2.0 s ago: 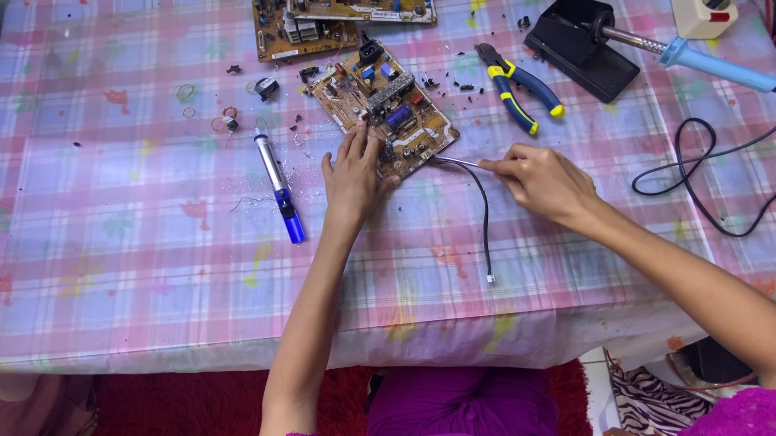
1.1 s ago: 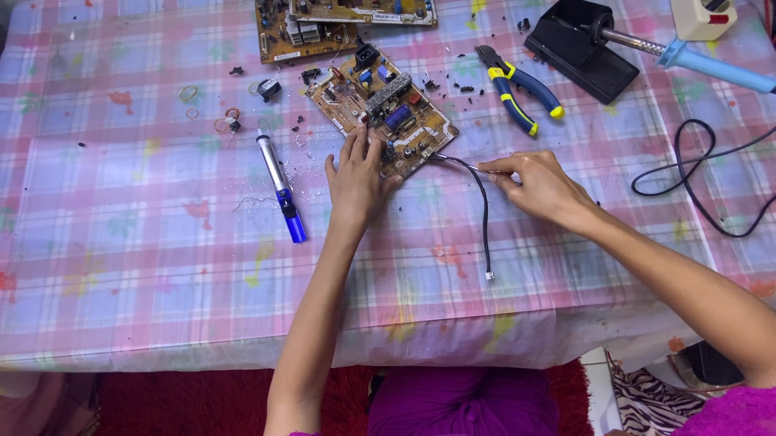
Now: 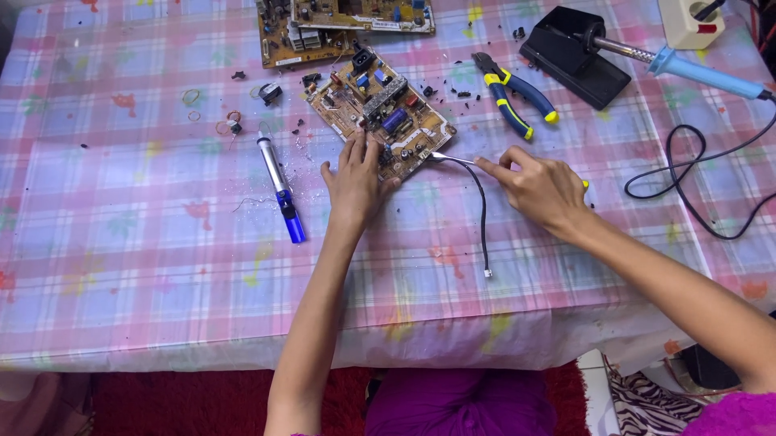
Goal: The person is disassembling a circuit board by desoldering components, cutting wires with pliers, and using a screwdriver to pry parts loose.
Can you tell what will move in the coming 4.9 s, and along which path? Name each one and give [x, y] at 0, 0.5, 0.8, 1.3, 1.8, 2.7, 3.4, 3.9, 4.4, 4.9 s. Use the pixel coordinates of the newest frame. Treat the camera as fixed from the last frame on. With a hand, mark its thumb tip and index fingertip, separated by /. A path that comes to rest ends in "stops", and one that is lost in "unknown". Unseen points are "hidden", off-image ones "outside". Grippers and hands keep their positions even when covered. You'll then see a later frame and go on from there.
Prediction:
yellow-handled flathead screwdriver: [495, 168] [492, 171] [492, 174] [507, 157] [499, 148] [495, 154] [496, 161] [494, 169] stops
right hand: [501, 176]/[485, 165] [489, 173]/[476, 165] [485, 176]/[475, 170] [516, 159]/[496, 156] [498, 153]/[485, 153] [501, 161]/[483, 154] [495, 167]/[481, 160] [488, 170]/[480, 170] [493, 173]/[478, 165] [483, 168]/[479, 171]

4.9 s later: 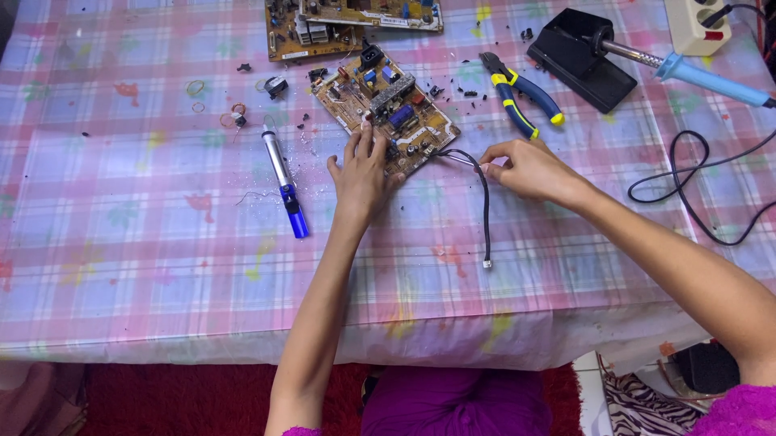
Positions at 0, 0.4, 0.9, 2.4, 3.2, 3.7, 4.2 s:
yellow-handled flathead screwdriver: [493, 170] [502, 163] [497, 171] [495, 172] [491, 179] [493, 173] [484, 183]
right hand: [488, 168]/[484, 171] [496, 166]/[489, 161] [492, 177]/[482, 166] [498, 174]/[479, 165] [482, 179]/[471, 181] [500, 175]/[480, 163] [477, 181]/[467, 180]

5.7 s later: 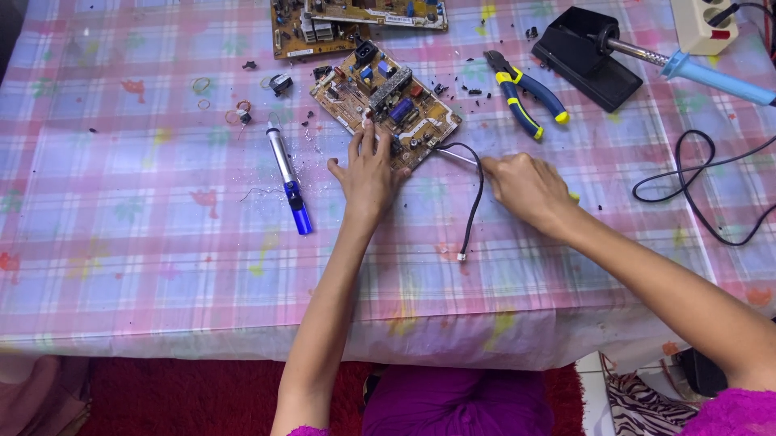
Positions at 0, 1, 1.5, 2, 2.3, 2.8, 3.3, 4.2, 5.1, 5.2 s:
brown circuit board with black cable: [387, 105] [387, 107] [404, 111] [407, 118] [409, 115] [408, 117] [406, 117] stops
yellow-handled flathead screwdriver: [495, 170] [493, 174] [518, 167] [504, 161] [501, 167] [499, 164] [499, 177] [497, 182] stops
left hand: [409, 173]/[391, 143] [411, 173]/[392, 144] [394, 182]/[391, 145] stops
right hand: [493, 171]/[482, 169] [483, 172]/[475, 174] [511, 172]/[505, 170] [500, 166]/[489, 166] [493, 171]/[486, 178] [506, 166]/[478, 161] [489, 180]/[480, 187] [488, 182]/[474, 183] [483, 181]/[476, 190] [484, 180]/[476, 189]

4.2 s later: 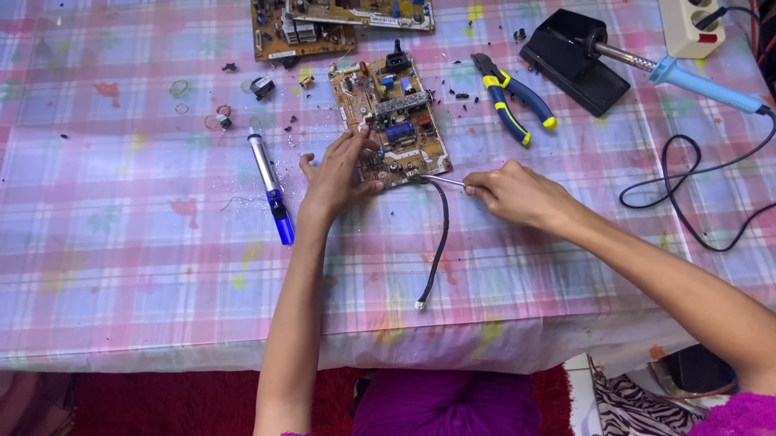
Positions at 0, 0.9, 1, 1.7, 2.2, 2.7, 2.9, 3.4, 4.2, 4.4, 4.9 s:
yellow-handled flathead screwdriver: [484, 189] [484, 194] [483, 194] [489, 189] [485, 190] [481, 189] [481, 190] [501, 181] [487, 178] [479, 182] [477, 185]
right hand: [475, 190]/[461, 190] [469, 189]/[463, 198] [470, 189]/[463, 197] [477, 191]/[487, 196] [474, 197]/[472, 187] [474, 192]/[463, 195] [467, 191]/[457, 189] [490, 186]/[496, 187] [479, 182]/[477, 182] [475, 184]/[470, 188] [469, 183]/[463, 194]

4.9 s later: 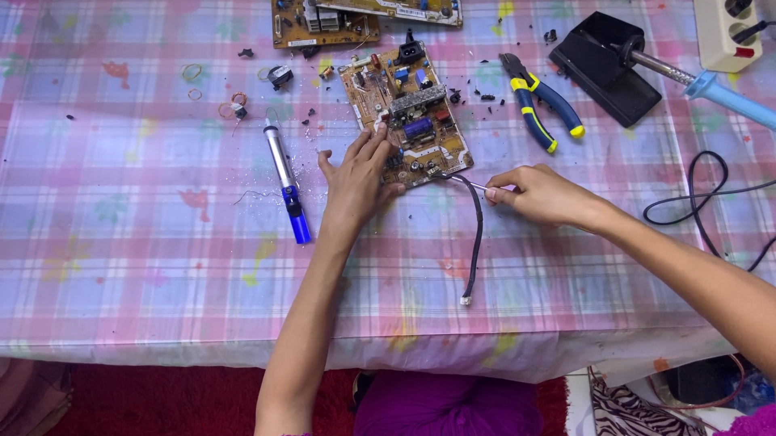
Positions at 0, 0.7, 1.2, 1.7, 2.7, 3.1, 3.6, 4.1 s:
yellow-handled flathead screwdriver: [501, 193] [509, 197] [515, 183] [503, 194] [503, 191] [503, 188] [506, 185] [495, 188]
right hand: [494, 190]/[485, 201] [496, 198]/[503, 205] [507, 189]/[504, 186] [510, 202]/[490, 190] [494, 190]/[483, 200] [492, 186]/[487, 194] [504, 192]/[494, 186] [492, 191]/[483, 195]

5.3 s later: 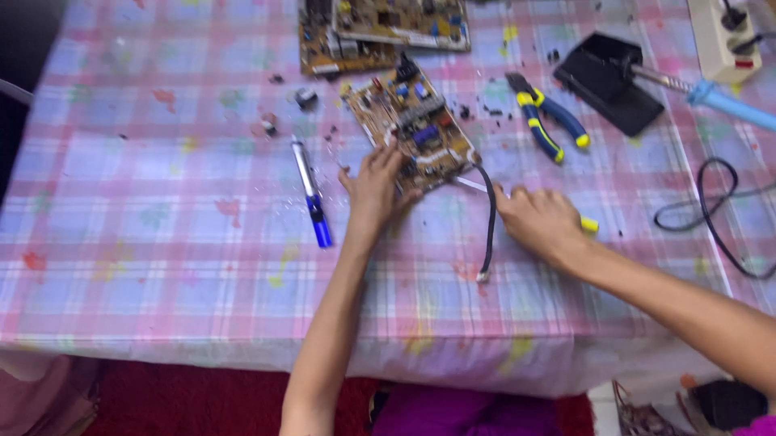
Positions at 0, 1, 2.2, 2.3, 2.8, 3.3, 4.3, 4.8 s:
yellow-handled flathead screwdriver: [512, 197] [506, 206] [508, 159] [507, 160] [507, 159] [512, 159] [509, 143] [514, 142]
left hand: [421, 197]/[407, 165] [423, 195]/[411, 164] [427, 190]/[412, 163] [428, 190]/[413, 163] [429, 194]/[411, 159] [383, 149]/[374, 157] [357, 130]/[363, 119] [366, 135]/[369, 119]
right hand: [512, 210]/[497, 193] [498, 201]/[494, 208] [503, 158]/[504, 158] [503, 161]/[502, 160] [500, 163]/[500, 161] [505, 157]/[505, 159] [509, 145]/[503, 140] [513, 146]/[508, 140]

